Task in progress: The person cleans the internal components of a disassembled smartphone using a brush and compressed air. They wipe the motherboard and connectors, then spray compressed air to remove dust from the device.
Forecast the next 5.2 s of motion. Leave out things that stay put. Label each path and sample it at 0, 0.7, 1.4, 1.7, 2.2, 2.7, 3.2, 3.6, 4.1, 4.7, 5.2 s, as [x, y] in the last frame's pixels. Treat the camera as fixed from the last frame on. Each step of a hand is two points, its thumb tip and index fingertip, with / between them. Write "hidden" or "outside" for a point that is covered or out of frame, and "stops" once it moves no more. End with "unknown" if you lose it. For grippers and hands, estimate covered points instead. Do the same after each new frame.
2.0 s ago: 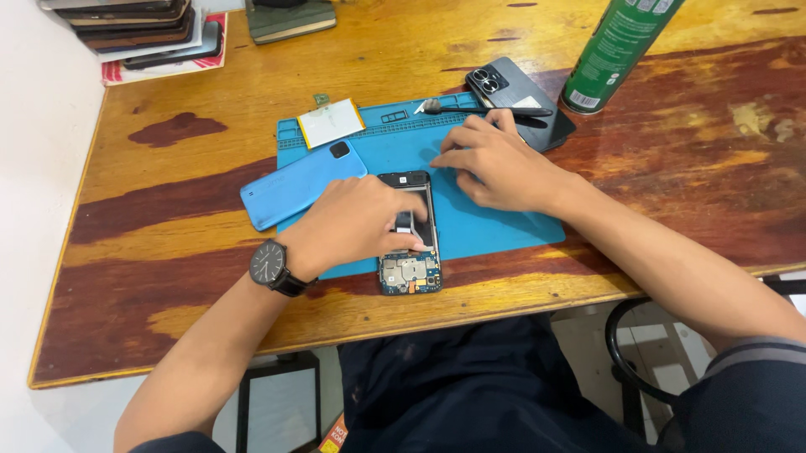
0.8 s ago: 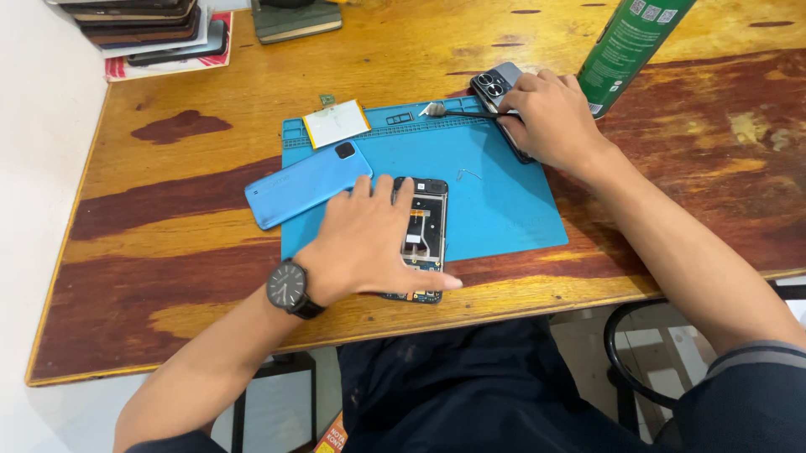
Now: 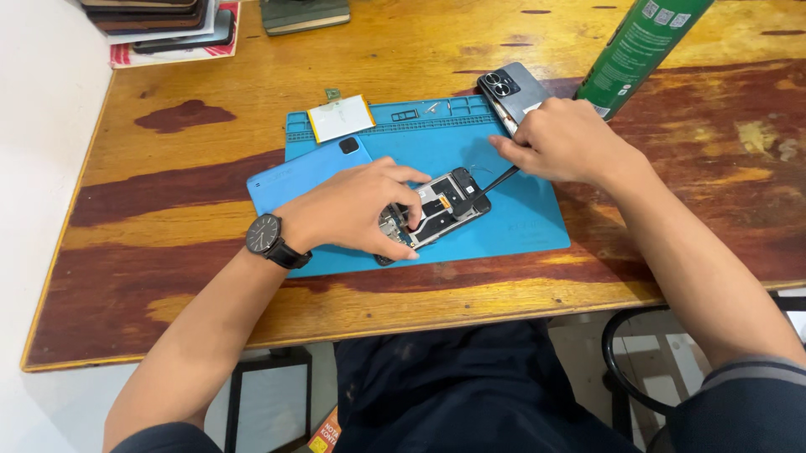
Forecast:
black cleaning brush: [495, 182] [457, 202] [460, 187] [471, 180] [458, 184] [469, 168] [481, 161] [486, 157] [485, 173] [466, 188] hidden
left hand: [406, 257]/[403, 231] [415, 263]/[391, 230] [417, 255]/[395, 231] [417, 253]/[396, 231] [419, 253]/[400, 230] [419, 253]/[400, 234] [417, 254]/[401, 236] [417, 253]/[401, 235] [416, 252]/[394, 231] [418, 267]/[416, 202] [407, 248]/[416, 209]
right hand: [499, 143]/[542, 158] [462, 177]/[502, 179] [465, 157]/[501, 163] [468, 157]/[499, 160] [453, 154]/[488, 167] [463, 148]/[494, 158] [469, 139]/[502, 153] [476, 134]/[504, 145] [477, 153]/[510, 156] [457, 199]/[496, 172] outside

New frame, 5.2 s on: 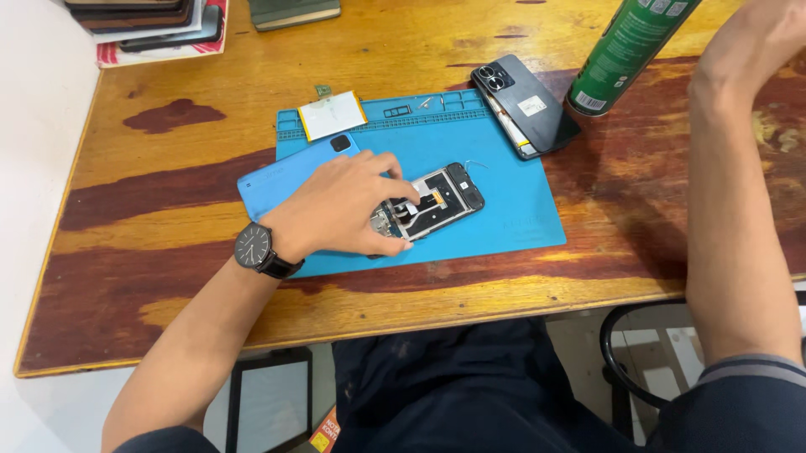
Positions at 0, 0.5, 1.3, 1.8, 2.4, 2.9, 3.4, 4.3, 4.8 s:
black cleaning brush: hidden hidden hidden [564, 68] [519, 90] [544, 152] [520, 185] [538, 177] [542, 170]
green compressed air can: [628, 47] [633, 45] [614, 76] [573, 125] [534, 131] [532, 140] [545, 144] stops
left hand: [403, 249]/[411, 210] [401, 247]/[412, 209] [402, 247]/[412, 207] [401, 245]/[412, 206] [403, 246]/[413, 207] [404, 247]/[414, 205] [404, 246]/[417, 206] [410, 247]/[430, 214] [410, 246]/[428, 207]
right hand: outside outside [642, 16]/[610, 40] [544, 110]/[552, 110] [502, 174]/[520, 124] [511, 185]/[487, 129] [490, 180]/[470, 163] [501, 173]/[478, 159] [505, 163]/[484, 148]

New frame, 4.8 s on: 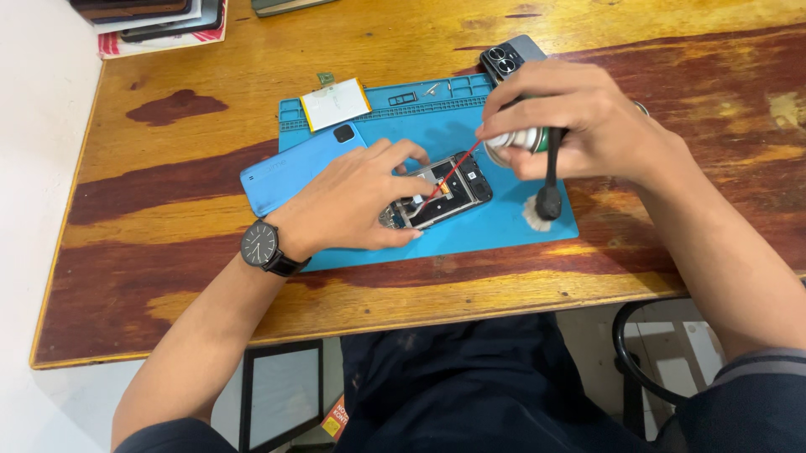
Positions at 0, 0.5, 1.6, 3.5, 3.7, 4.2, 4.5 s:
black cleaning brush: [553, 157] [513, 169] [562, 131] hidden hidden hidden hidden
green compressed air can: [557, 131] [560, 127] [551, 114] hidden [700, 52] [709, 46] [709, 46]
left hand: [413, 237]/[432, 196] [413, 237]/[418, 169] [423, 235]/[443, 175] [423, 233]/[424, 156] [422, 234]/[423, 159] [405, 238]/[419, 169] [400, 235]/[407, 197]
right hand: [512, 149]/[490, 134] [489, 145]/[476, 126] [509, 125]/[498, 102] unknown

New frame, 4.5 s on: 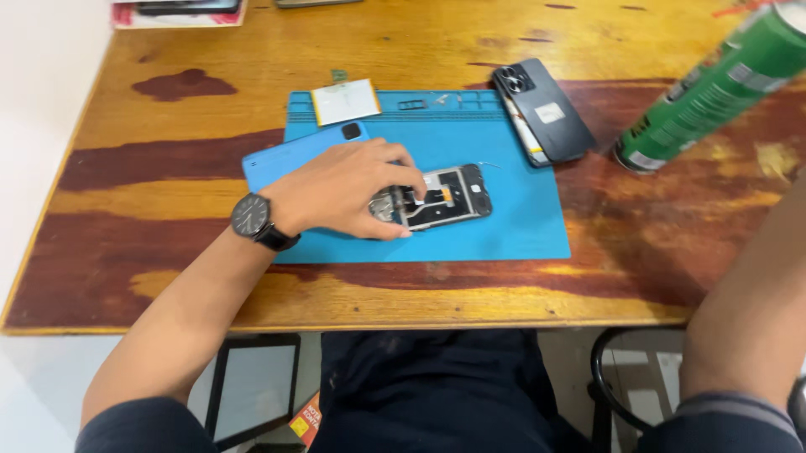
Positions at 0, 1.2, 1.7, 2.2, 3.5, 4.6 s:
black cleaning brush: hidden [484, 185] [488, 187] [468, 200] [469, 206] [495, 187]
left hand: [404, 236]/[414, 200] [401, 232]/[395, 207] stops
right hand: [648, 109]/[682, 100] [499, 188]/[490, 178] [502, 193]/[494, 177] [503, 205]/[477, 196] [492, 209]/[516, 208] [519, 194]/[540, 189]

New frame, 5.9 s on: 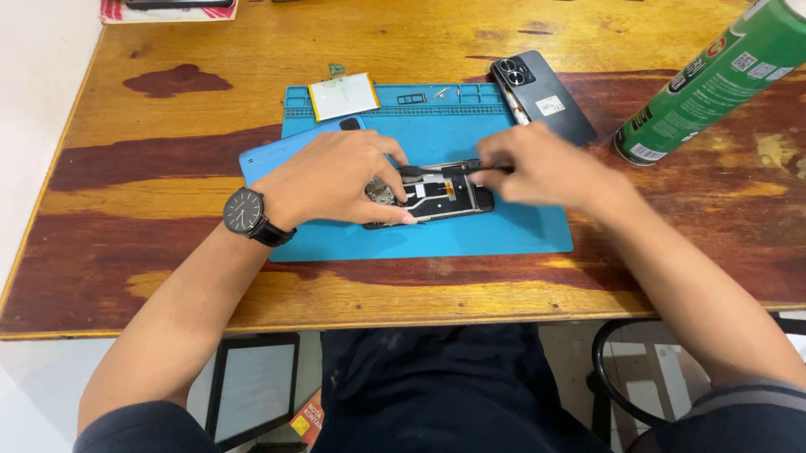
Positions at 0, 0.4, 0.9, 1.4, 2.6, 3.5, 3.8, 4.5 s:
black cleaning brush: [461, 169] [462, 166] [454, 163] [450, 166] [456, 166] [475, 159] [463, 166] [463, 163]
right hand: [482, 178]/[497, 175] [485, 175]/[497, 169] [471, 169]/[500, 173] [466, 169]/[508, 172] [470, 171]/[517, 173] [476, 163]/[521, 163] [466, 167]/[513, 170] [471, 164]/[518, 165]

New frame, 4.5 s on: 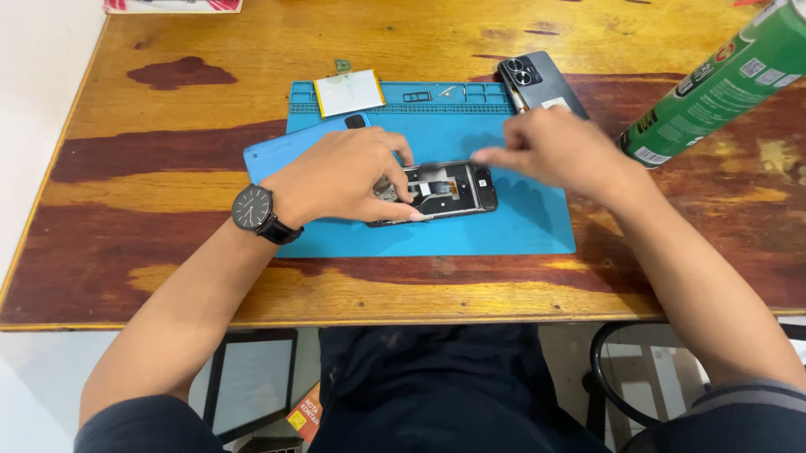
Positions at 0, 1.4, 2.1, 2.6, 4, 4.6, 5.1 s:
left hand: [412, 222]/[397, 204] [414, 218]/[398, 206] [415, 220]/[398, 208] [407, 224]/[397, 206] [407, 143]/[398, 89] [407, 144]/[406, 90] [403, 146]/[405, 89]
right hand: [478, 164]/[524, 166] [470, 161]/[509, 163] [478, 158]/[523, 163] [475, 158]/[519, 163] [477, 166]/[525, 175] [467, 171]/[504, 179] [472, 168]/[501, 176]

